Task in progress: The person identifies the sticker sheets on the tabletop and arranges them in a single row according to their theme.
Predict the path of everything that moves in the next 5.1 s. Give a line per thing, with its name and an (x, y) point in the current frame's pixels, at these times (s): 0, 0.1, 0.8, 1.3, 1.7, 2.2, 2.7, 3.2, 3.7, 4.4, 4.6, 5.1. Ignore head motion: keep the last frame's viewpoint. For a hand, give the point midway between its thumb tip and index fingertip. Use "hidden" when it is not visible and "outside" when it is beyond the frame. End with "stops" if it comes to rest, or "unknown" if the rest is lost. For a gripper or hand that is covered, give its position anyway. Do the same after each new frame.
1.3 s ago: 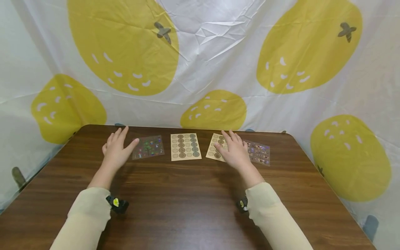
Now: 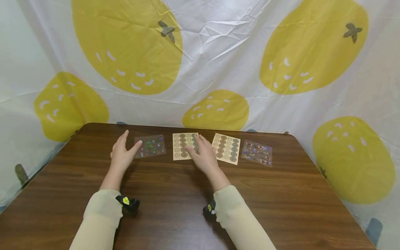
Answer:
clear sticker sheet with green tree design: (150, 147) (150, 147) (150, 147) (150, 147) (150, 147) (149, 146) (149, 146) (149, 146) (151, 145) (154, 144) (156, 143) (158, 142)
right hand: (193, 139) (191, 140) (178, 142) (170, 144) stops

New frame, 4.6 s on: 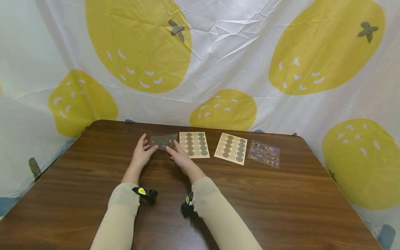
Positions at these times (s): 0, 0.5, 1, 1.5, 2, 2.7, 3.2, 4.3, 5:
right hand: (175, 142) (175, 142) (174, 143) (172, 144) (172, 144) (173, 144) (176, 143) (183, 141) (186, 141)

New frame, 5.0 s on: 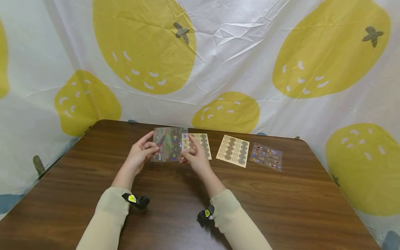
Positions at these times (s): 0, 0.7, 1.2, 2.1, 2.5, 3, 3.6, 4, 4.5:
clear sticker sheet with green tree design: (169, 144) (168, 147) (164, 153) (155, 168) (151, 173) (145, 181) (142, 184) (139, 186) (139, 187)
left hand: (161, 138) (160, 140) (157, 145) (147, 155) (145, 162) (142, 169) (138, 173) (137, 176) (135, 177)
right hand: (188, 142) (189, 145) (184, 152) (173, 165) (170, 170) (166, 176) (162, 179) (159, 181) (158, 182)

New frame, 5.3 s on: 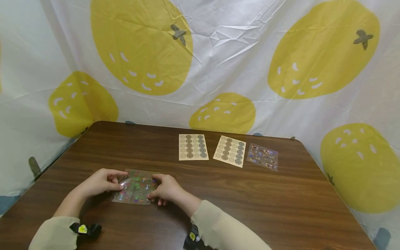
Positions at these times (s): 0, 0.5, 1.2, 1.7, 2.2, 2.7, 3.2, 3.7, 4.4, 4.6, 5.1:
left hand: (132, 177) (131, 177) (130, 178) (130, 177) (129, 177) (130, 176) (130, 175) (131, 173) (134, 168) (136, 166) (142, 164)
right hand: (155, 182) (153, 182) (153, 182) (152, 182) (152, 182) (152, 182) (151, 181) (155, 179) (159, 174) (161, 174) (169, 171)

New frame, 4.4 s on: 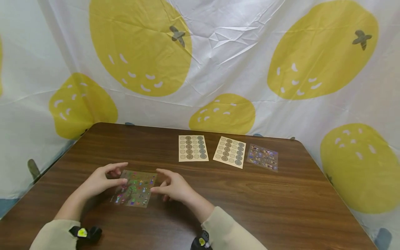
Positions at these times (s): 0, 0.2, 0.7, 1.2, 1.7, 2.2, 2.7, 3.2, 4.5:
left hand: (134, 169) (136, 168) (142, 165) (152, 165) (164, 166) (169, 168) (177, 166) (188, 165) (211, 159)
right hand: (159, 176) (161, 175) (169, 172) (178, 170) (189, 168) (200, 166) (211, 165) (223, 161) (255, 164)

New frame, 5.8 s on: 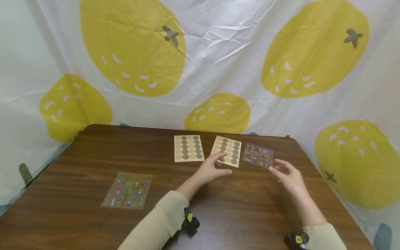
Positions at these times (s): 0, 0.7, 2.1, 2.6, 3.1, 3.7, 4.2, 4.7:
left hand: (230, 160) (241, 154) (251, 156) (253, 156) (254, 155) (256, 157) stops

